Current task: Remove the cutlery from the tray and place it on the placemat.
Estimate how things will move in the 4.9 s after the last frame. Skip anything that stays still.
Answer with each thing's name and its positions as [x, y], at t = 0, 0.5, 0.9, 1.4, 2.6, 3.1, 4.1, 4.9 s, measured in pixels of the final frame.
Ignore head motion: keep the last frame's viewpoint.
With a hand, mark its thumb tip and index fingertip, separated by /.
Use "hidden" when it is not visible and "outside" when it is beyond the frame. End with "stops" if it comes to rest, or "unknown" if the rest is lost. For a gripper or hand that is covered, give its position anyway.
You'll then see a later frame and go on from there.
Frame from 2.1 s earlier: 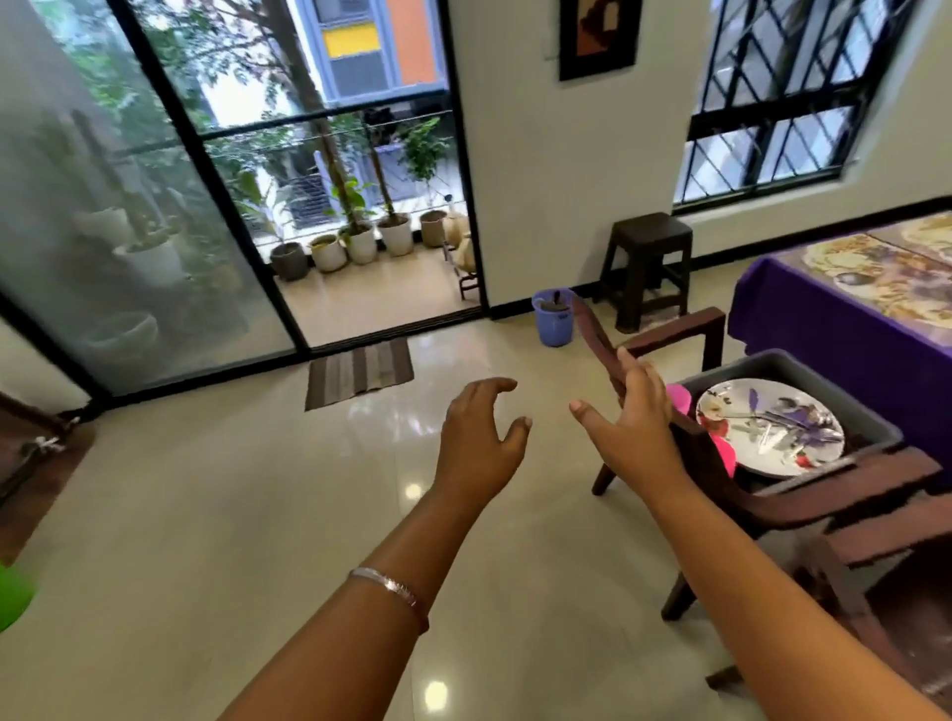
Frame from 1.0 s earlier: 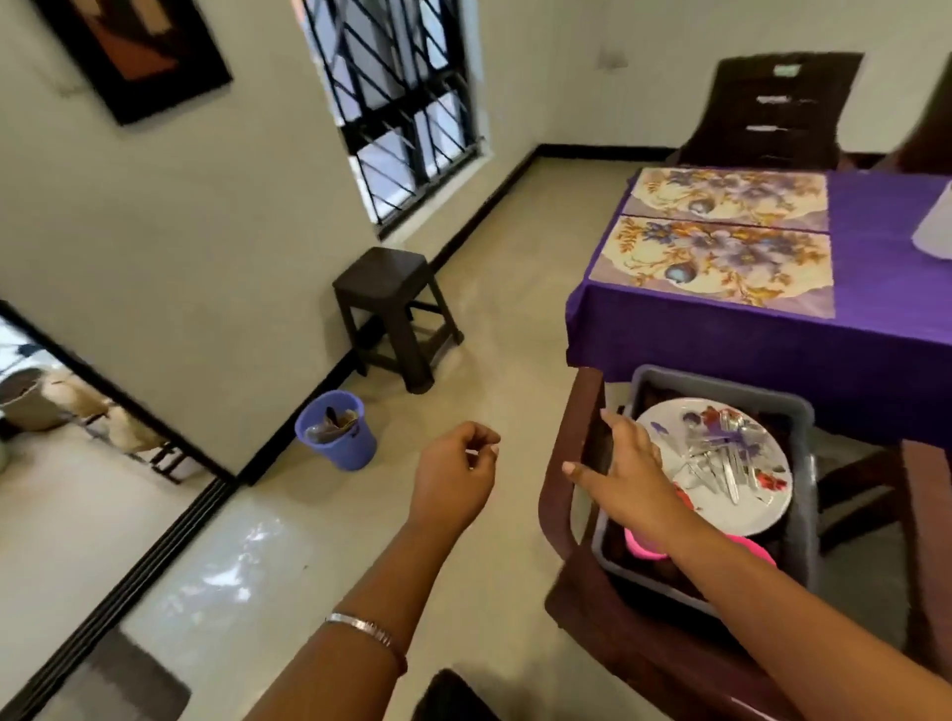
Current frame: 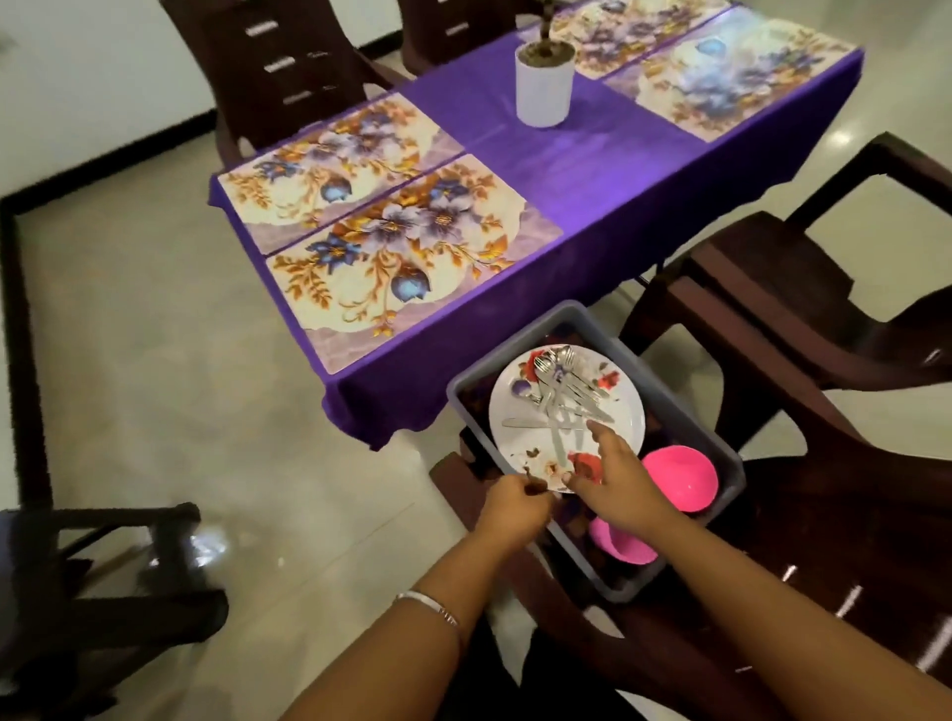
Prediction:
bunch of steel cutlery: [561, 395] [561, 395] [557, 385] [533, 394] [531, 426] stops
left hand: [557, 499]/[558, 499] [532, 430]/[536, 429] [533, 406]/[537, 401] [532, 386]/[544, 387] [532, 417]/[543, 403] [532, 416]/[541, 409] [549, 401]/[557, 406] [567, 400]/[557, 408]
right hand: [568, 479]/[587, 425] [559, 400]/[572, 397] [551, 386]/[568, 378] [526, 409]/[520, 402] [550, 423]/[565, 421] [552, 419]/[557, 418] [530, 425]/[526, 424] [591, 352]/[584, 346]

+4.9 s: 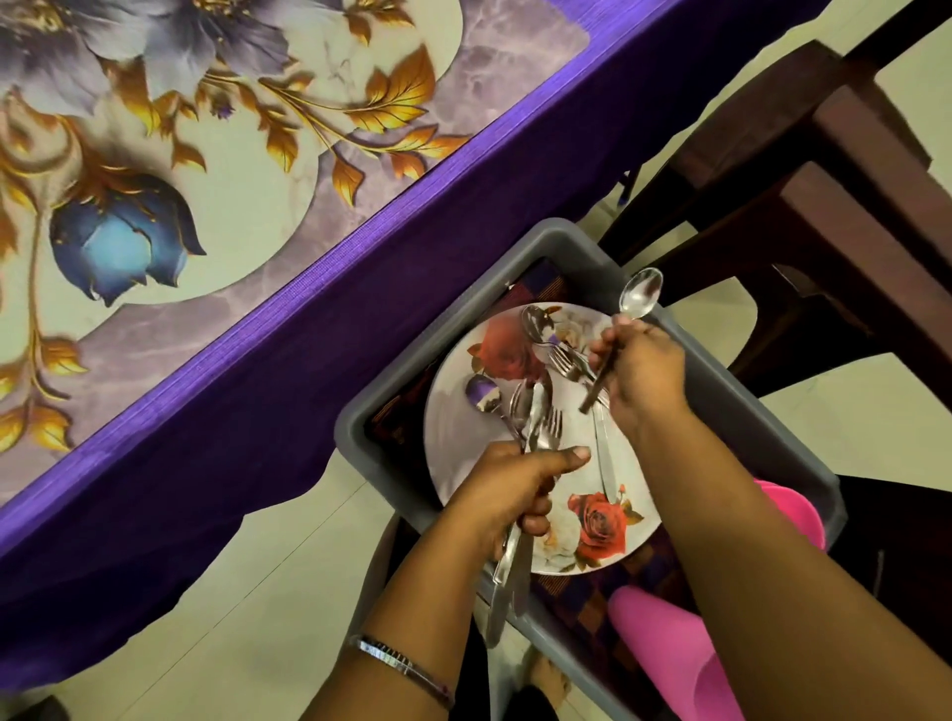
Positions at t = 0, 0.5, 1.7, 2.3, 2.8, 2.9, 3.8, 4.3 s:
bunch of steel cutlery: [521, 483] [481, 449] [478, 450] [480, 450] [491, 454] [497, 451] outside hidden
left hand: [589, 449]/[567, 461] [500, 383]/[510, 420] [492, 386]/[504, 431] [497, 384]/[506, 427] [510, 388]/[521, 428] [516, 389]/[532, 433] outside/[708, 710] unknown
right hand: [613, 329]/[605, 323] [507, 437]/[509, 431] [578, 374]/[601, 340] [597, 396]/[602, 366] [606, 433]/[630, 444] [605, 433]/[624, 448] outside unknown

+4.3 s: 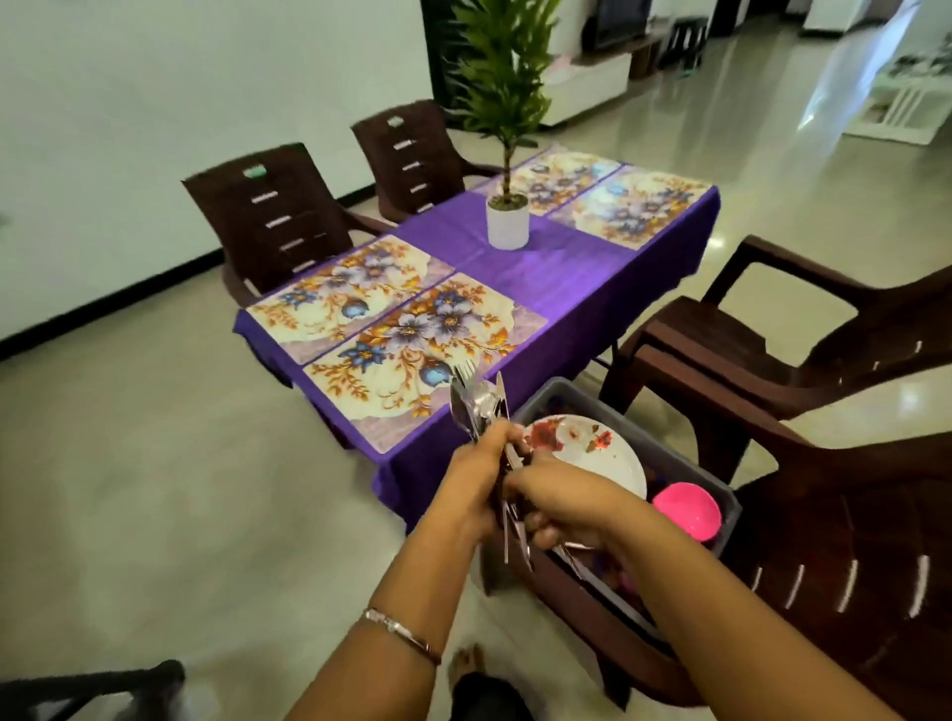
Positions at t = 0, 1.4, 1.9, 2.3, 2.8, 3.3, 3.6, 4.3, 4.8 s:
bunch of steel cutlery: [498, 453] [275, 245] [316, 249] [335, 266] [308, 261] [316, 266] [306, 253] [276, 242] [312, 297]
left hand: [526, 435]/[531, 454] [304, 222]/[290, 248] [346, 262]/[348, 248] [357, 284]/[344, 276] [341, 259]/[335, 270] [348, 263]/[343, 258] [329, 235]/[328, 236] [284, 212]/[299, 228] [326, 277]/[342, 287]
right hand: [511, 488]/[508, 472] [316, 263]/[285, 258] [271, 226]/[324, 212] [312, 245]/[333, 221] [291, 198]/[305, 194] [297, 228]/[306, 208] [323, 182]/[334, 208] [327, 257]/[318, 265] [329, 262]/[332, 276]

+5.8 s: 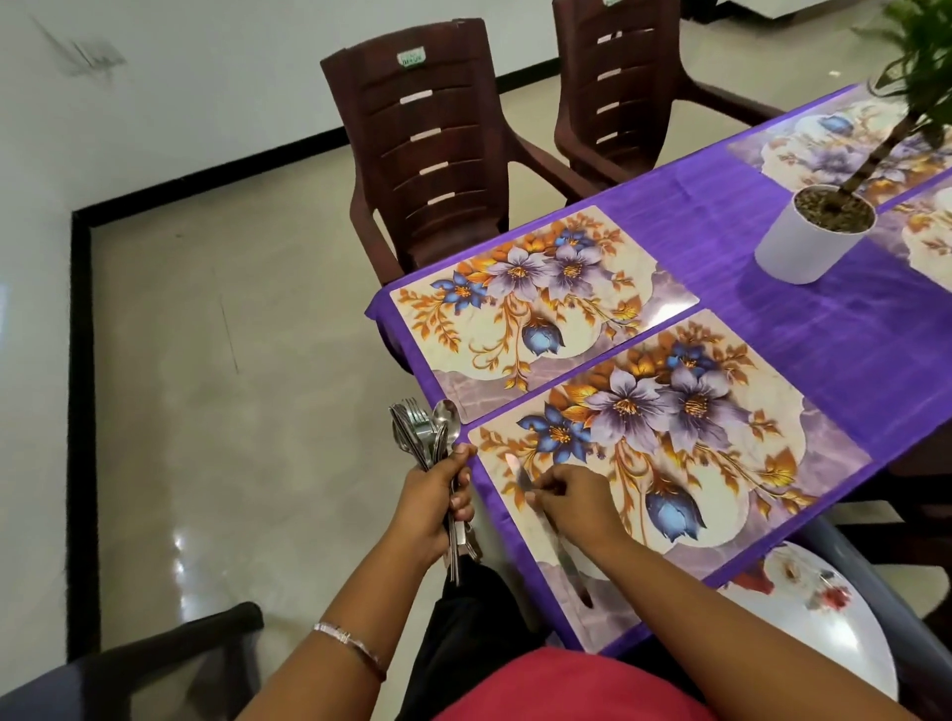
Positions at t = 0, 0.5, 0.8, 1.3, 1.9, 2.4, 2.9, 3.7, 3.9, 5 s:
bunch of steel cutlery: [443, 476] [454, 480] [467, 485] [531, 484] [595, 398] [603, 396] [605, 396] stops
steel spoon: hidden hidden hidden [550, 450] [777, 407] [742, 390] [751, 399] [774, 420] stops
left hand: [466, 450]/[480, 453] [474, 456]/[489, 457] [490, 461]/[507, 463] [565, 454]/[582, 469] [620, 379]/[637, 390] [625, 382]/[642, 393] [629, 383]/[645, 396] [633, 378]/[646, 396] [625, 389]/[646, 396] [647, 397]/[659, 400]
right hand: [529, 492]/[535, 492] [537, 530]/[540, 522] [534, 531]/[538, 527] [564, 428]/[561, 429] [756, 400]/[759, 381] [740, 371]/[741, 358] [781, 407]/[780, 399] [805, 425]/[810, 421] [777, 406]/[797, 394] [698, 383]/[689, 375]

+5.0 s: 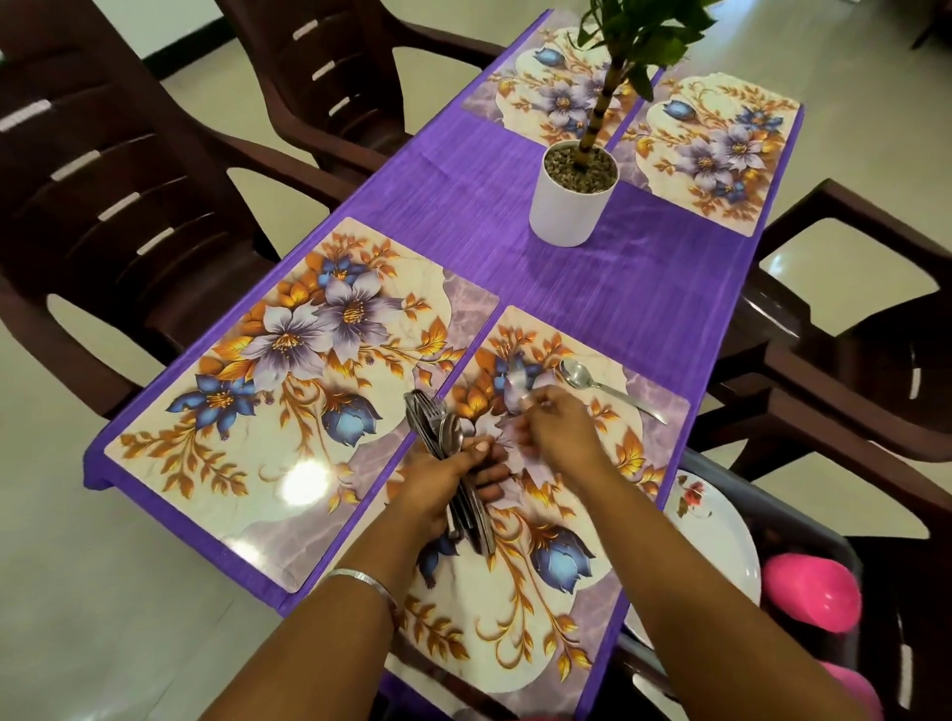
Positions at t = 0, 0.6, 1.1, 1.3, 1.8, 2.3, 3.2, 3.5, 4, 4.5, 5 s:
steel fork: [533, 409] [619, 371] stops
right hand: [532, 407]/[521, 402] [622, 375]/[616, 356] [629, 381]/[624, 371] [632, 382]/[627, 371] [631, 377]/[628, 366] [632, 399]/[633, 387] [692, 394]/[696, 390] [623, 406]/[628, 388] [615, 391]/[617, 384] [615, 388]/[618, 383] [656, 430]/[660, 415]

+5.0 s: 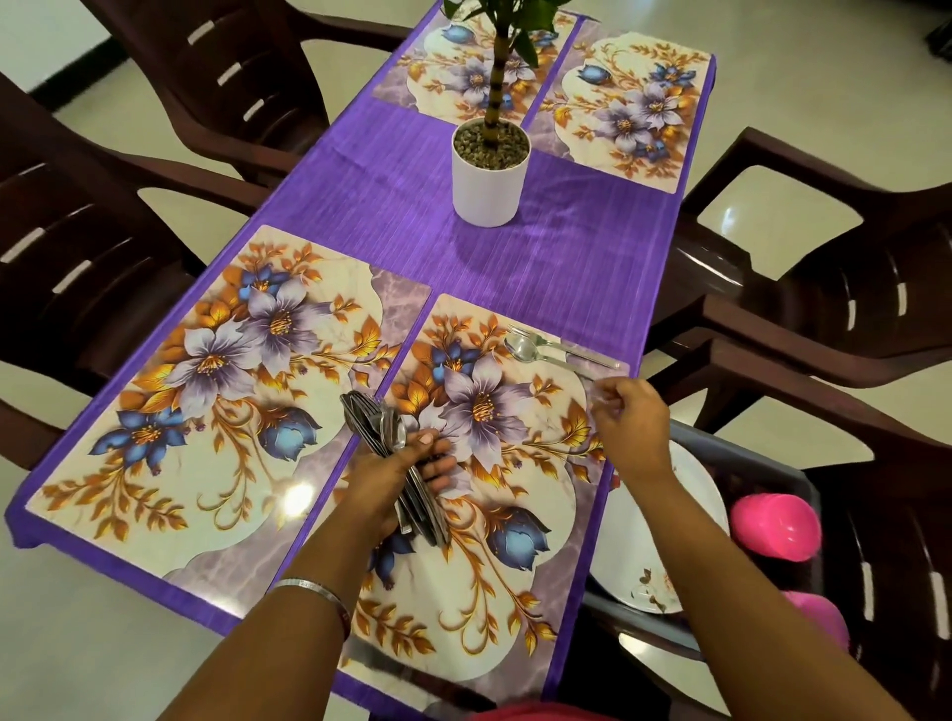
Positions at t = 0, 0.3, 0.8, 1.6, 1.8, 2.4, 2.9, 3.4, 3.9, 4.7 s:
bunch of steel cutlery: [399, 467] [397, 466] [348, 523] [12, 563] [10, 549] outside outside outside outside [63, 381]
steel table knife: hidden hidden hidden hidden hidden hidden hidden outside outside [312, 282]
left hand: [434, 437]/[445, 435] [433, 437]/[445, 437] [353, 464]/[400, 473] [64, 523]/[87, 505] [57, 505]/[88, 489] [21, 471]/[52, 494] outside outside outside [111, 360]/[103, 388]
right hand: [596, 397]/[599, 382] [559, 425]/[547, 412] [388, 521]/[390, 510] [45, 559]/[45, 558] [43, 545]/[31, 548] outside outside outside outside [368, 309]/[360, 294]

